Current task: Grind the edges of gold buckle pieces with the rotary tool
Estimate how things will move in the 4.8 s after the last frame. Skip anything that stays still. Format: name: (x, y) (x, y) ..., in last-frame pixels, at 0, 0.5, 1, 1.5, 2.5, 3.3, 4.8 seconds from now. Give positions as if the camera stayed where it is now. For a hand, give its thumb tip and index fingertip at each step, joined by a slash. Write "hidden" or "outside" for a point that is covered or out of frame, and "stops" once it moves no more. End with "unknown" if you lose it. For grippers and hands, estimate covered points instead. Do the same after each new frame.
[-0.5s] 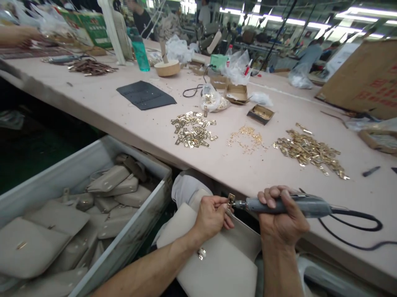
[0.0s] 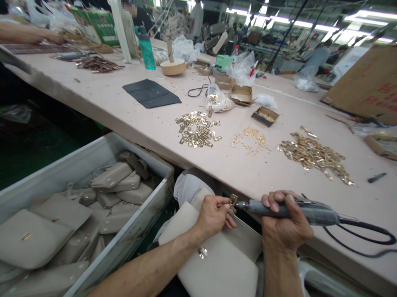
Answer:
grey corded rotary tool: (290, 211) (293, 214) (295, 217) (295, 219) (300, 220) (301, 220) (299, 216)
left hand: (235, 204)/(237, 208) (238, 207)/(238, 208) (240, 210)/(239, 209) (239, 210)/(240, 211) (240, 211)/(240, 213) (240, 213)/(240, 212) (241, 208)/(242, 213)
right hand: (286, 200)/(288, 199) (289, 202)/(292, 202) (293, 207)/(296, 208) (295, 210)/(296, 210) (297, 209)/(298, 208) (294, 207)/(298, 208) (288, 199)/(291, 200)

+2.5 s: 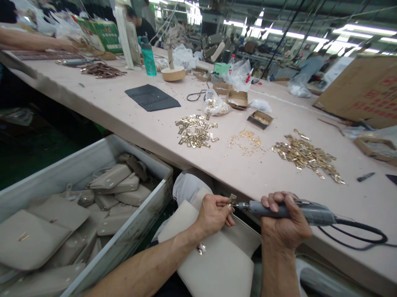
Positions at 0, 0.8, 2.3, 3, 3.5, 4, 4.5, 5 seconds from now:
grey corded rotary tool: (289, 211) (290, 210) (287, 206) (290, 216) (292, 219) (294, 222) (282, 210) (260, 196)
right hand: (286, 201)/(288, 201) (283, 199)/(287, 200) (277, 191)/(281, 192) (287, 203)/(291, 206) (289, 206)/(291, 209) (284, 204)/(288, 206) (262, 194)/(267, 192) (235, 192)/(239, 190)

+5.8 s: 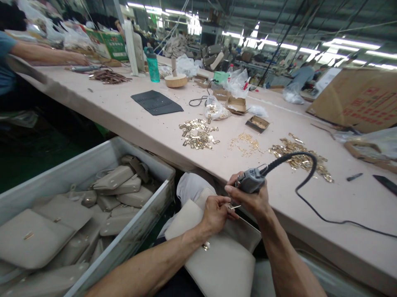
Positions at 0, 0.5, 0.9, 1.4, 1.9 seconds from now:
grey corded rotary tool: (248, 183) (300, 175) (293, 177) (287, 175) (286, 173)
beige handbag with gold buckle: (217, 250) (215, 251) (216, 247) (230, 240) (291, 245)
left hand: (234, 204)/(235, 205) (235, 206)/(236, 202) (236, 201)/(235, 203) (240, 201)/(236, 199) outside
right hand: (226, 190)/(230, 186) (304, 172)/(301, 166) (295, 170)/(300, 169) (282, 166)/(286, 169) (281, 165)/(284, 167)

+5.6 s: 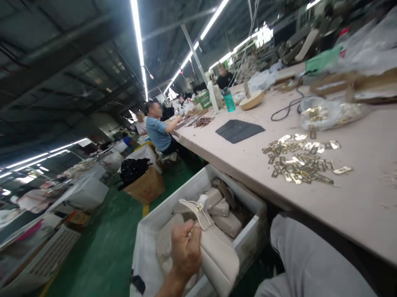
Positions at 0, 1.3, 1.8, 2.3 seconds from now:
beige flap handbag: (211, 247) hidden hidden outside

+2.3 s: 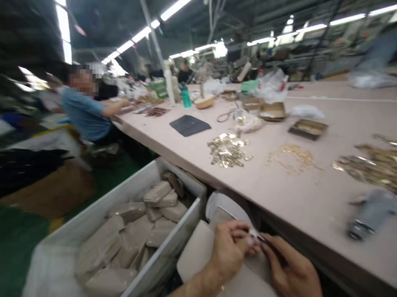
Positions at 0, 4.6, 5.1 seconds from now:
beige flap handbag: (214, 260) (268, 243) (247, 291)
small gold buckle plate: hidden outside (272, 229)
left hand: (259, 233)/(252, 229) (280, 231)/(269, 232) (269, 237)/(273, 236)

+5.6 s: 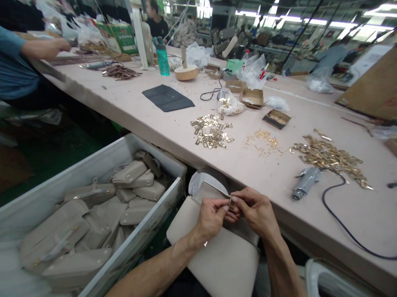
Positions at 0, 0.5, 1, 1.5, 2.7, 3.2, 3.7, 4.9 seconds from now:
beige flap handbag: (215, 247) (216, 243) (222, 244) (226, 246) (225, 246) (223, 244) (224, 245) (216, 230)
small gold buckle plate: (231, 201) (231, 203) (237, 205) (244, 207) (242, 200) stops
left hand: (234, 206)/(239, 208) (236, 206)/(235, 210) (242, 207)/(239, 208) (244, 205)/(248, 214) (242, 205)/(246, 200) (239, 203)/(240, 201) (240, 203)/(240, 199) (245, 202)/(239, 201)
right hand: (233, 197)/(232, 197) (234, 199)/(234, 201) (243, 208)/(235, 207) (246, 210)/(241, 217) (246, 201)/(242, 204) (242, 201)/(240, 201) (249, 196)/(244, 205) (243, 191)/(241, 204)

